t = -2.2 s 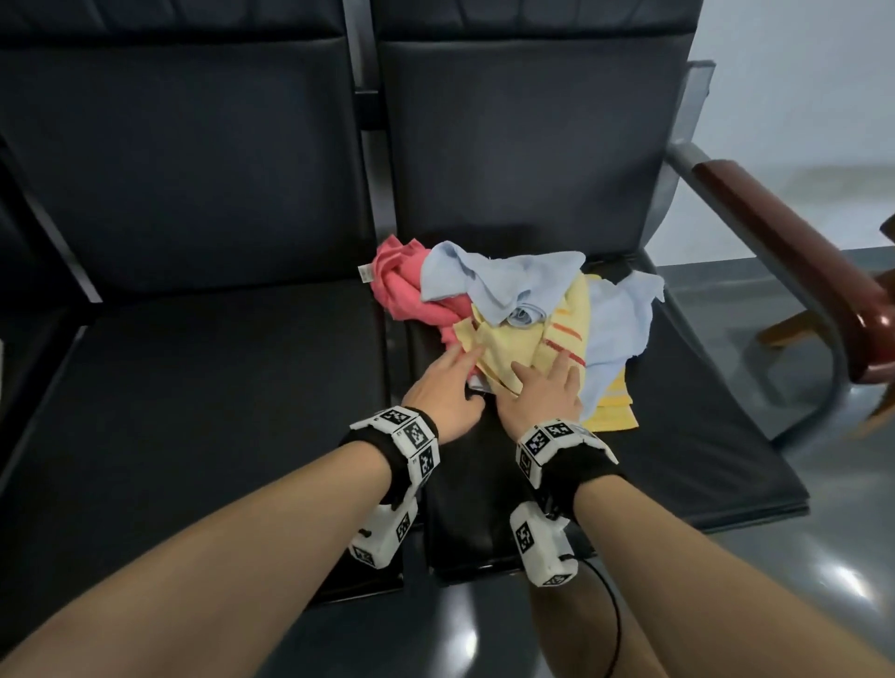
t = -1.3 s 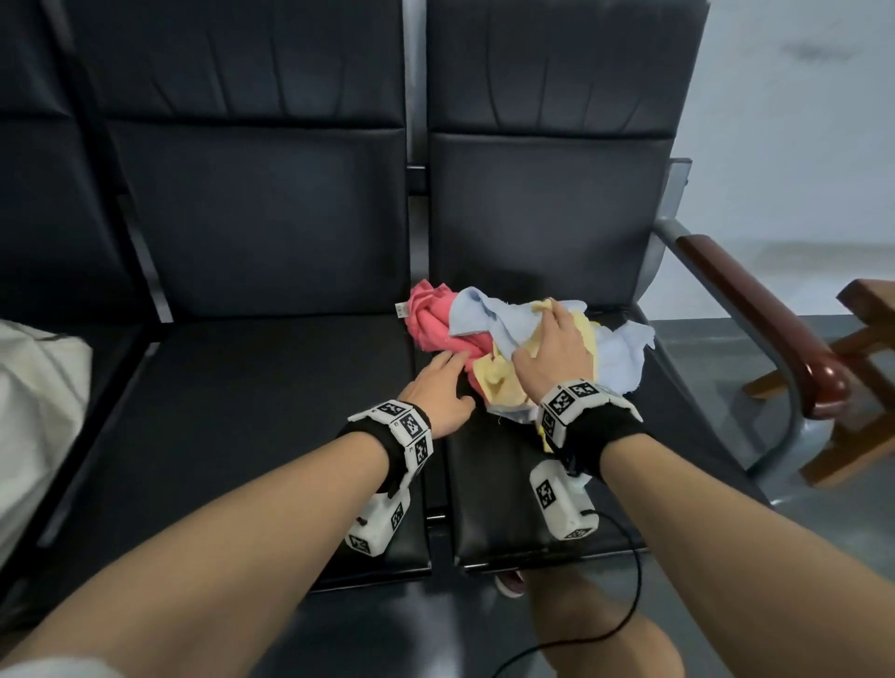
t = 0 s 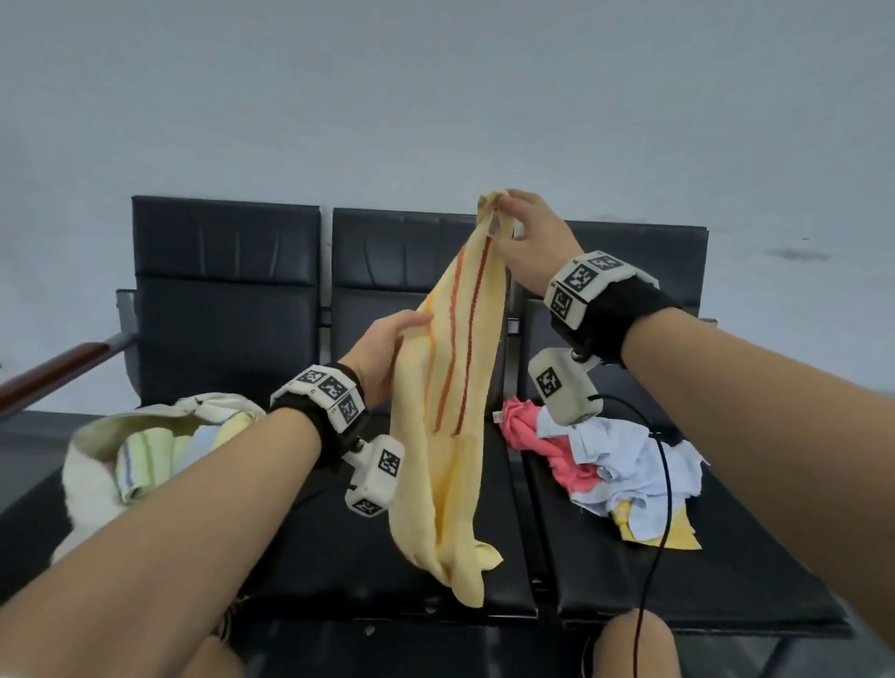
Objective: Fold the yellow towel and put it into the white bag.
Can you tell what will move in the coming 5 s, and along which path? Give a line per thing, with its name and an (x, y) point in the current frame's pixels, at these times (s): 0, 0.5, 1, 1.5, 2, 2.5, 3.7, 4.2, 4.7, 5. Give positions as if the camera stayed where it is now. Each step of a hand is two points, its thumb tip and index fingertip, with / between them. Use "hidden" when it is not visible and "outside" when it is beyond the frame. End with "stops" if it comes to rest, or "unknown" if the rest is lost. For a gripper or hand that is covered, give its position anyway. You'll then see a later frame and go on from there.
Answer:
pale yellow towel with red and orange stripes: (447, 405) (461, 439) (433, 462) (429, 410) (408, 454) (407, 447) (392, 467) (394, 355) (405, 454) (407, 498)
left hand: (431, 326)/(450, 342) (455, 412)/(462, 418) (423, 381)/(433, 375) (397, 316)/(405, 322) (321, 348)/(337, 362) (301, 345)/(300, 351) (271, 350)/(261, 346) (297, 305)/(295, 299) (322, 479)/(320, 476) (311, 558)/(309, 552)
right hand: (495, 233)/(488, 201) (453, 271)/(442, 229) (483, 459)/(483, 461) (447, 429)/(449, 439) (510, 333)/(514, 361) (516, 337)/(533, 360) (513, 362)/(520, 359) (497, 303)/(497, 296) (492, 467)/(491, 468) (493, 552)/(496, 553)

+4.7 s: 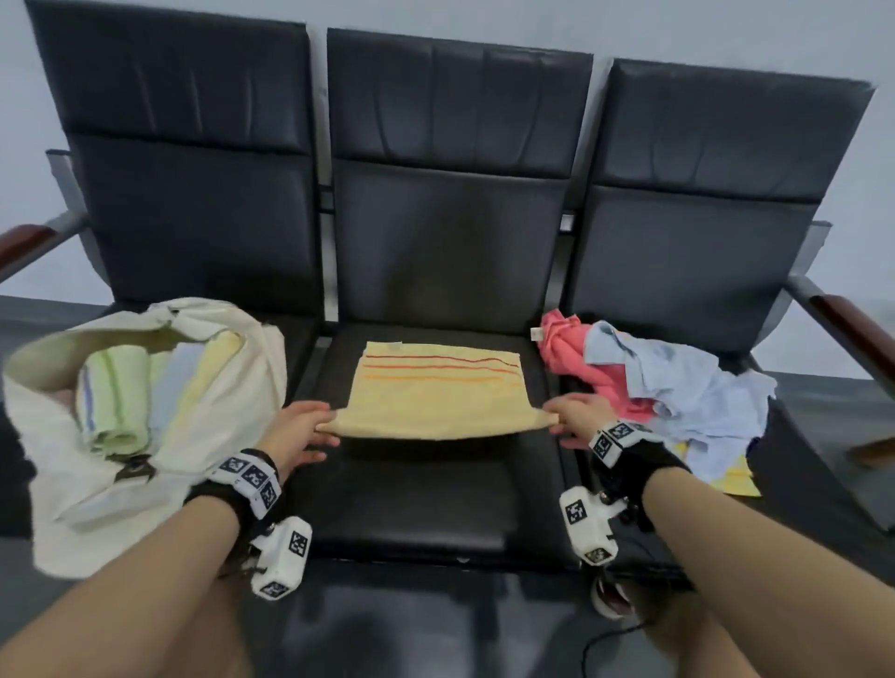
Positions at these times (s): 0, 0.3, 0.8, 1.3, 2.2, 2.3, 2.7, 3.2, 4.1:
pale yellow towel with red and orange stripes: (438, 396) (437, 440) (423, 436) (399, 450) (383, 448) (389, 442) (427, 432) (439, 438) (458, 448)
left hand: (334, 420)/(331, 413) (327, 501)/(324, 491) (331, 490)/(324, 488) (324, 493)/(310, 498) (332, 471)/(314, 476) (346, 464)/(330, 471) (422, 473)/(414, 466) (448, 504)/(456, 484) (424, 550)/(426, 530)
right hand: (545, 414)/(545, 416) (537, 505)/(541, 508) (468, 438)/(468, 443) (371, 379)/(381, 387) (337, 362)/(353, 360) (354, 354)/(366, 355) (435, 349)/(440, 352) (488, 383)/(489, 383) (474, 548)/(473, 521)

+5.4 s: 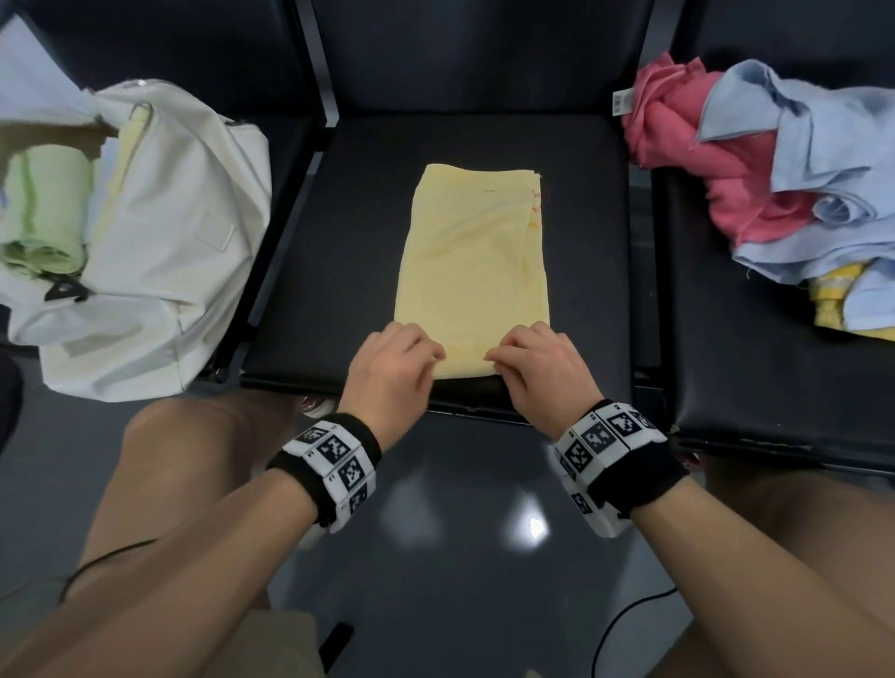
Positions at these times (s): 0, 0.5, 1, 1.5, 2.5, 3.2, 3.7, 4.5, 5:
pale yellow towel with red and orange stripes: (474, 273) (482, 276) (480, 282) (480, 280) (481, 298) (481, 298) (474, 311) (467, 327) (470, 327)
left hand: (430, 368)/(438, 362) (441, 379)/(459, 371) (448, 359)/(453, 356) (473, 371)/(464, 373) (462, 354)/(466, 359) (459, 367)/(463, 362) (466, 374)/(454, 365) (447, 358)/(447, 366) (458, 398)/(451, 371)
right hand: (501, 364)/(490, 364) (499, 364)/(498, 358) (492, 368)/(483, 367) (496, 358)/(505, 362) (486, 385)/(490, 367) (487, 374)/(494, 350) (490, 358)/(496, 359) (489, 374)/(493, 358) (489, 361)/(501, 352)

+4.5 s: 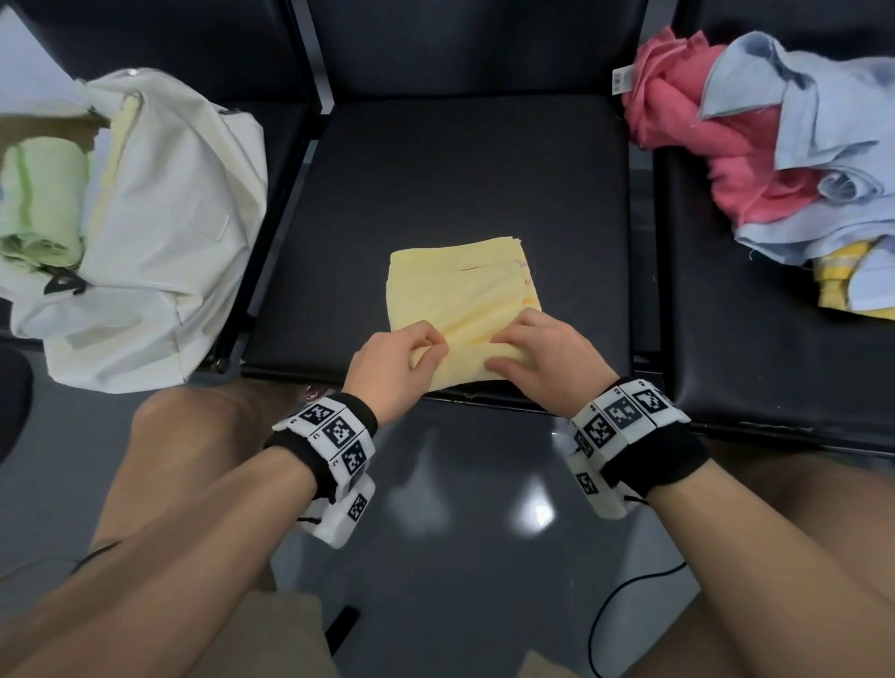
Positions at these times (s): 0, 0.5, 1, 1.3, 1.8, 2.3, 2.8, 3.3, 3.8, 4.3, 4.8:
pale yellow towel with red and orange stripes: (463, 313) (466, 313) (465, 316) (481, 323) (470, 325) (476, 323) (477, 335) (477, 343) (474, 338) (477, 332) (457, 367)
left hand: (444, 346)/(444, 353) (455, 385)/(447, 358) (455, 348)/(446, 332) (452, 387)/(447, 349) (457, 344)/(449, 324) (456, 372)/(449, 339) (458, 371)/(456, 335) (457, 374)/(446, 331) (448, 359)/(452, 323) (484, 386)/(457, 311) (416, 397)/(416, 346)
right hand: (486, 360)/(490, 344) (485, 347)/(498, 338) (501, 351)/(497, 333) (508, 331)/(511, 333) (507, 362)/(500, 329) (509, 345)/(498, 325) (506, 349)/(508, 326) (509, 348)/(509, 325) (506, 363)/(501, 323) (475, 396)/(501, 309) (468, 393)/(464, 347)

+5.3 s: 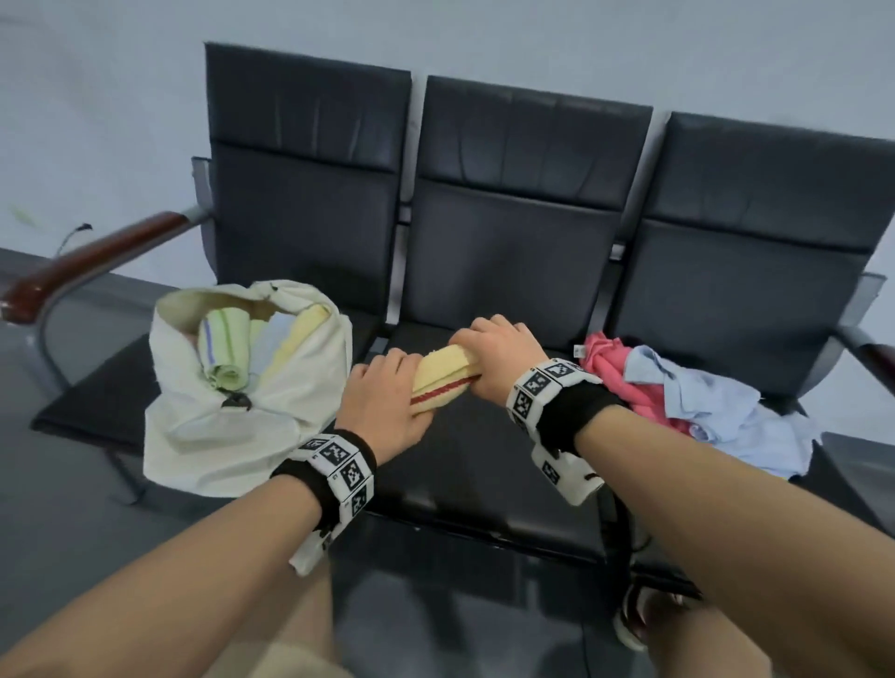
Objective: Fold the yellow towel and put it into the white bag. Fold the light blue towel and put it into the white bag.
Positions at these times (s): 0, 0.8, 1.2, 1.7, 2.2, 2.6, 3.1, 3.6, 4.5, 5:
pale yellow towel with red and orange stripes: (439, 377) (251, 257) (253, 315) (257, 318) (266, 323) stops
light blue towel: (695, 391) (695, 391) (695, 391) (695, 391) (695, 391) (695, 391) (695, 391) (663, 399) (683, 363) (616, 312)
left hand: (434, 408)/(418, 361) (255, 274)/(231, 284) (247, 327)/(238, 320) (256, 315)/(244, 312) (404, 250)/(387, 234) (580, 262)/(559, 237) (681, 371)/(668, 341) (674, 406)/(675, 386) (709, 320)/(702, 283) (693, 201)/(674, 212)
right hand: (466, 370)/(448, 343) (265, 252)/(264, 238) (253, 328)/(239, 315) (266, 324)/(263, 300) (421, 256)/(421, 226) (618, 270)/(620, 236) (734, 377)/(724, 363) (683, 414)/(679, 398) (778, 293)/(750, 270) (811, 142)/(777, 134)

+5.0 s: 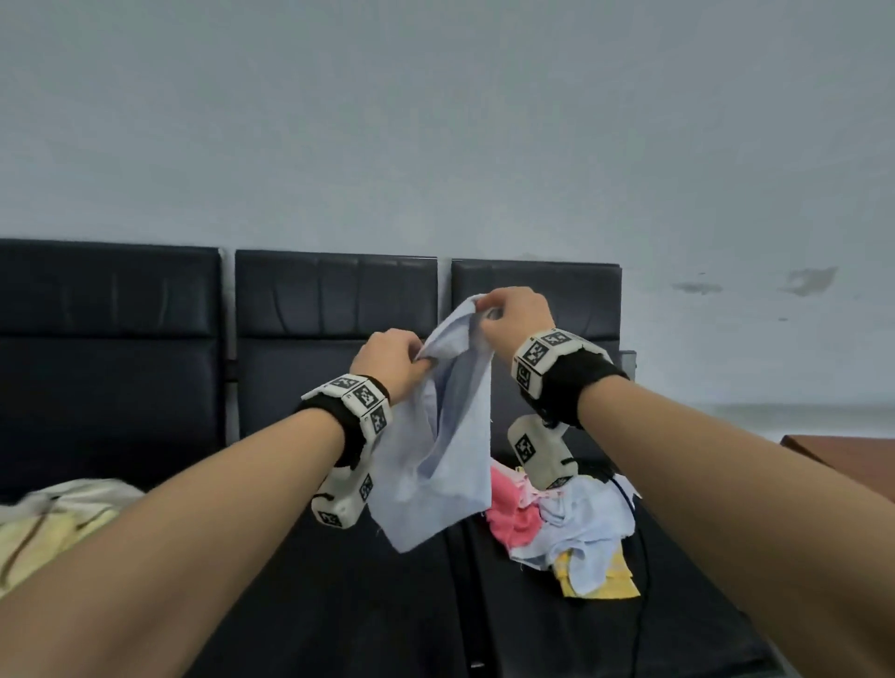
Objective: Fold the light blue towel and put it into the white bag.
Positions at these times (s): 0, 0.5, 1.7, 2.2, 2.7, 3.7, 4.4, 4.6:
light blue towel: (436, 433) (377, 437) (357, 489) (368, 503) (353, 525) (367, 535) (346, 501) (355, 523)
left hand: (432, 358)/(418, 371) (323, 362)/(300, 388) (286, 417)/(269, 422) (342, 389)/(362, 410) (318, 342)/(349, 367) (328, 441)/(313, 485) (307, 444)/(334, 432) (319, 447)/(339, 439)
right hand: (488, 313)/(470, 306) (426, 323)/(408, 318) (421, 291)/(430, 324) (384, 320)/(369, 331) (314, 540)/(315, 525) (334, 460)/(355, 453) (327, 436)/(351, 450) (342, 433)/(345, 447)

